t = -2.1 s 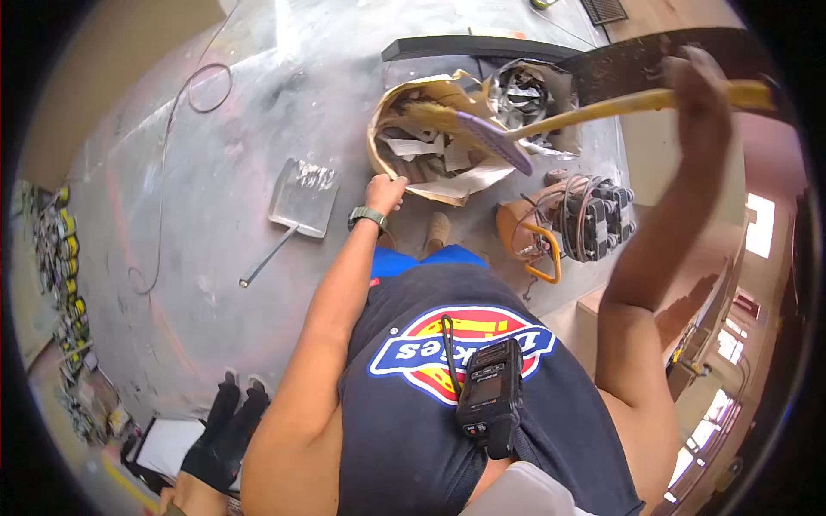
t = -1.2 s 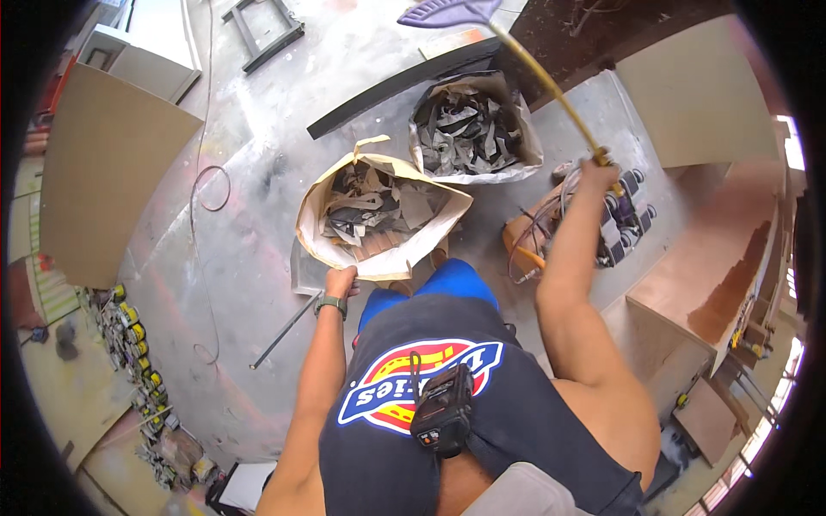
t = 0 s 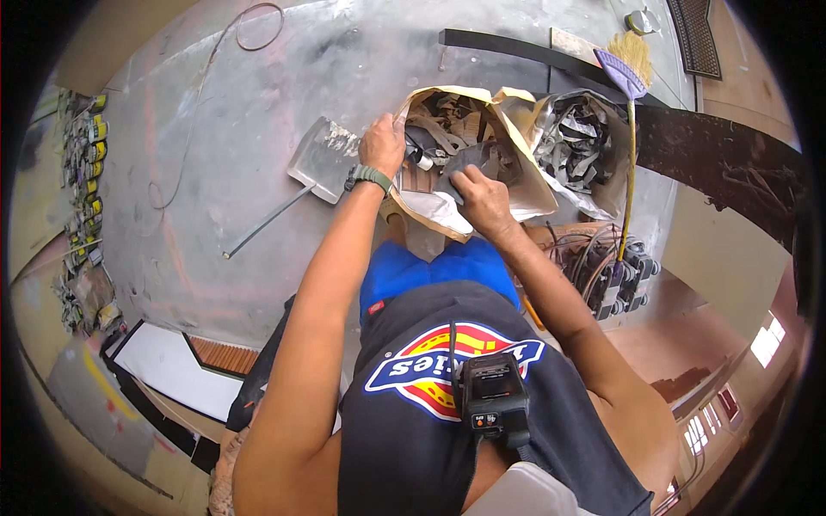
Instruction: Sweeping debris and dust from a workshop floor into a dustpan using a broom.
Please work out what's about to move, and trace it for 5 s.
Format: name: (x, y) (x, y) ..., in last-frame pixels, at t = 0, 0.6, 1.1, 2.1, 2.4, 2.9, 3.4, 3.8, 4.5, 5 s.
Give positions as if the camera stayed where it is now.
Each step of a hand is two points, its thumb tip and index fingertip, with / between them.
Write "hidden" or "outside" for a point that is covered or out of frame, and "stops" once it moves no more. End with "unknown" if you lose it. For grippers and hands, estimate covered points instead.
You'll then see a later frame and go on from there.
brown paper sack of scraps: (467, 157) (469, 160) (461, 146) (473, 147) (494, 148) (476, 165) (476, 175) (487, 146) (467, 151) (443, 155)
left hand: (402, 119)/(393, 126) (433, 143)/(428, 159) (415, 123)/(413, 141) (413, 92)/(403, 90) (421, 47)/(390, 60) (403, 118)/(385, 121) (411, 152)/(396, 165) (405, 93)/(394, 110) (417, 138)/(401, 122) (493, 180)/(473, 159)
right hand: (468, 178)/(464, 167) (421, 153)/(431, 124) (411, 135)/(412, 107) (490, 199)/(489, 201) (540, 234)/(532, 236) (529, 217)/(526, 222) (516, 212)/(517, 221) (524, 200)/(524, 206) (563, 204)/(562, 213) (602, 210)/(609, 210)

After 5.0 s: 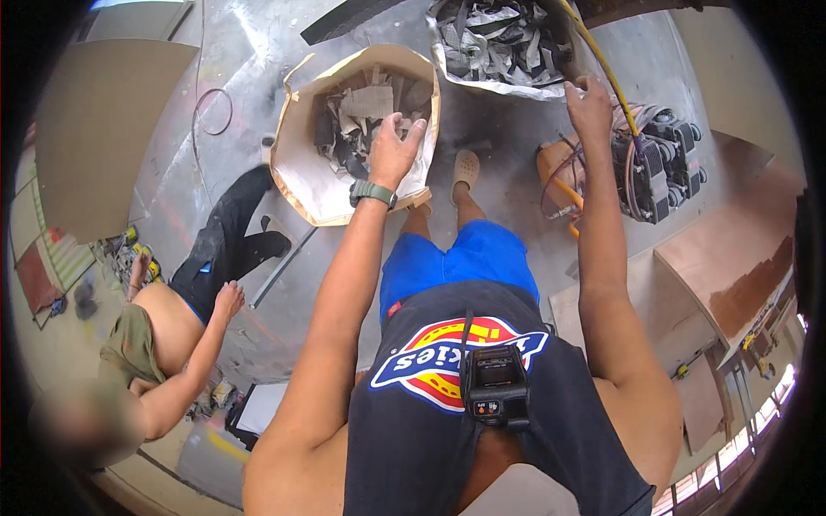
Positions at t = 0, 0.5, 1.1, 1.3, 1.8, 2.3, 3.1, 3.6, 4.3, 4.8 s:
broom with yellow handle and purple head: (587, 39) (586, 28) outside outside (380, 152) (174, 288) (286, 331) (372, 384) (498, 435) (527, 450)
brown paper sack of scraps: (359, 133) (355, 135) (368, 116) (390, 101) (408, 152) stops
long-handled metal dustpan: (284, 264) (284, 264) (284, 264) (284, 264) (259, 332) (268, 357) (372, 387) (468, 393) (522, 411) (537, 421)
left hand: (419, 125)/(396, 117) (295, 192)/(275, 198) (332, 199)/(334, 195) (349, 187)/(348, 184) (240, 262)/(233, 265) (304, 317)/(306, 312) (399, 330)/(406, 327) (443, 319)/(440, 315) (489, 356)/(489, 360) (512, 402)/(510, 404)
right hand: (571, 85)/(582, 82) (616, 106)/(628, 102) (635, 114)/(639, 113) (612, 105)/(621, 105) (604, 173)/(608, 170) (410, 187)/(420, 176) (255, 257)/(251, 256) (305, 362)/(303, 363) (444, 412)/(442, 407) (494, 428)/(491, 427)

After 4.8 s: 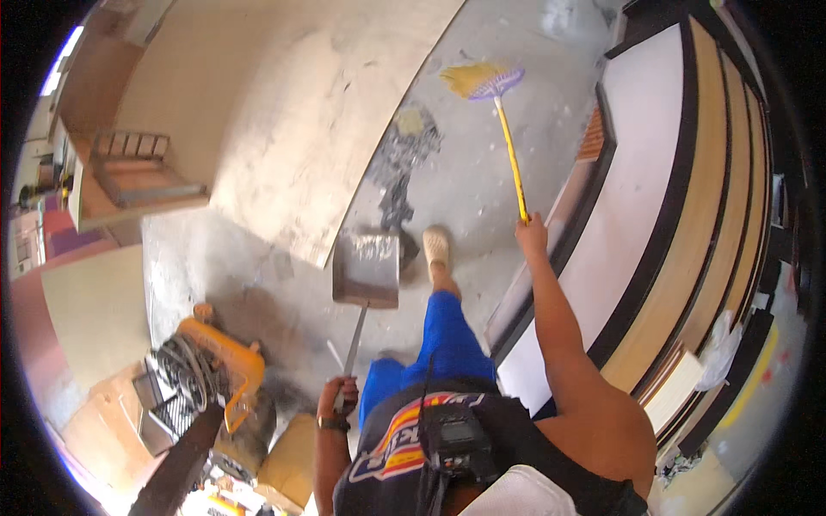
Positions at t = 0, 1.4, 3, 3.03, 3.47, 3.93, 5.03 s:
broom with yellow handle and purple head: (505, 129) (526, 80) outside outside outside (466, 70) (476, 147)
long-handled metal dustpan: (366, 271) (378, 210) (358, 182) (359, 184) (365, 187) (376, 176) (370, 258)
left hand: (346, 378)/(351, 379) (350, 302)/(352, 304) (399, 238)/(395, 243) (403, 235)/(400, 238) (398, 240)/(394, 244) (398, 250)/(396, 254) (372, 332)/(370, 338)
right hand: (520, 219)/(525, 220) (540, 115)/(542, 114) (566, 15)/(562, 12) (564, 9)/(559, 6) (555, 16)/(554, 16) (503, 94)/(507, 98) (510, 167)/(511, 163)

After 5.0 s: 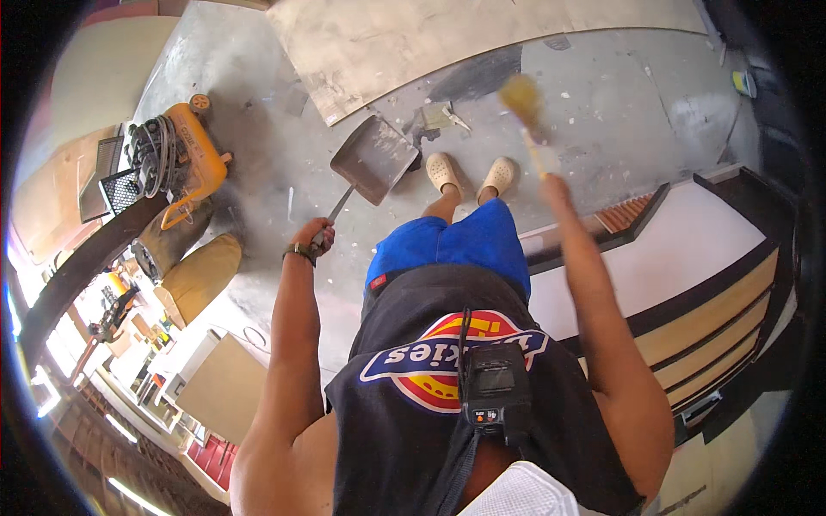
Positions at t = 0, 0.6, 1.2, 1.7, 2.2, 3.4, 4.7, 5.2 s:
broom with yellow handle and purple head: (532, 144) (429, 149) (424, 121) (349, 164) (261, 79) (252, 118) (343, 237) (303, 179)
long-handled metal dustpan: (374, 160) (361, 164) (323, 180) (298, 187) (278, 221) (312, 245) (340, 280) (342, 279)
left hand: (332, 221)/(327, 225) (335, 234)/(332, 240) (321, 236)/(317, 242) (294, 234)/(291, 239) (311, 291)/(310, 296) (353, 292)/(355, 297) (367, 286)/(367, 290) (369, 295)/(371, 299)
right hand: (542, 185)/(546, 182) (515, 192)/(507, 178) (454, 157)/(457, 152) (424, 198)/(415, 181) (299, 75)/(301, 69) (270, 102)/(273, 97) (355, 195)/(355, 192) (330, 163)/(329, 155)

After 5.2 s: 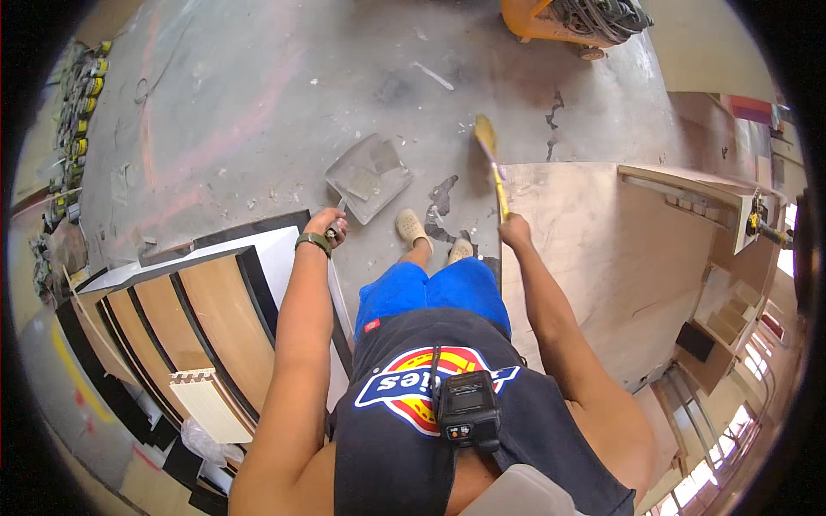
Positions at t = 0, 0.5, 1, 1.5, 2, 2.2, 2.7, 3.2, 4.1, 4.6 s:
broom with yellow handle and purple head: (496, 174) (421, 186) (460, 62) (352, 79) (330, 143) (304, 151) (201, 181) (254, 141) (220, 136) (175, 170)
long-handled metal dustpan: (368, 179) (346, 184) (356, 174) (398, 208) (387, 209) (377, 194) (322, 141) (294, 123) (260, 98) (259, 88)
left hand: (343, 213)/(338, 217) (344, 222)/(338, 228) (384, 263)/(385, 269) (479, 247)/(486, 252) (493, 168)/(501, 174) (480, 117)/(480, 117) (375, 18)/(376, 18) (335, 7)/(336, 9) outside outside
right hand: (504, 225)/(507, 221) (505, 227)/(499, 212) (548, 93)/(537, 86) (405, 26)/(401, 23) (313, 86)/(314, 86) (277, 109)/(279, 107) (184, 144)/(183, 140) (221, 108)/(219, 105) (186, 109)/(186, 109) (156, 143)/(156, 143)

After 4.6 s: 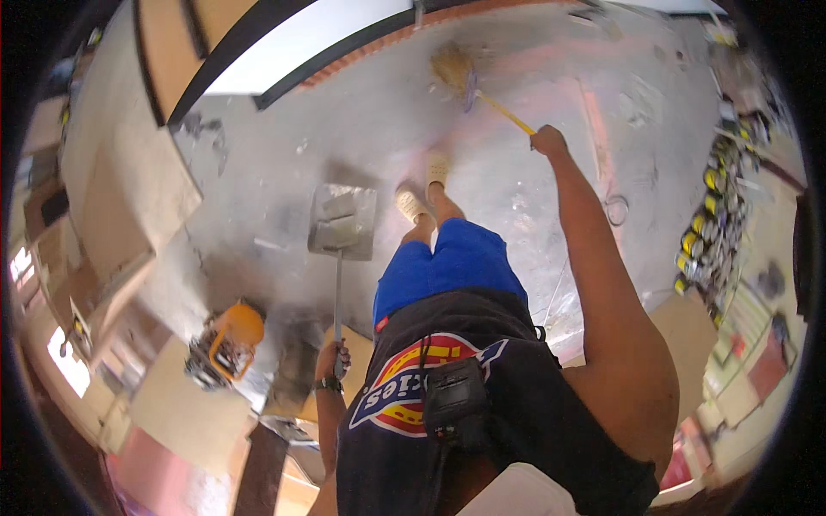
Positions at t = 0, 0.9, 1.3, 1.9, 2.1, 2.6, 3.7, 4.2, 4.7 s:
broom with yellow handle and purple head: (490, 103) (621, 190) (642, 159) (652, 138) (644, 113) (662, 116) (693, 72) (668, 56) (689, 52)
long-handled metal dustpan: (342, 223) (498, 111) (542, 82) (573, 72) (582, 67) (605, 55) (637, 52) (640, 59) (628, 61)
newspaper sheet: (640, 101) (640, 101) (640, 101) (640, 101) (636, 75) (600, 27) stops
left hand: (340, 343)/(344, 341) (432, 189)/(437, 195) (486, 129)/(492, 135) (547, 92)/(549, 99) (563, 82)/(565, 89) (596, 83)/(594, 86) (675, 98)/(670, 101) (673, 109)/(670, 114) (676, 127)/(672, 130)
right hand: (530, 140)/(534, 140) (610, 232)/(608, 235) (635, 203)/(633, 203) (647, 150)/(643, 154) (636, 123)/(634, 127) (669, 149)/(666, 148) (688, 83)/(688, 85) (683, 91)/(682, 89) (691, 72)/(691, 72)

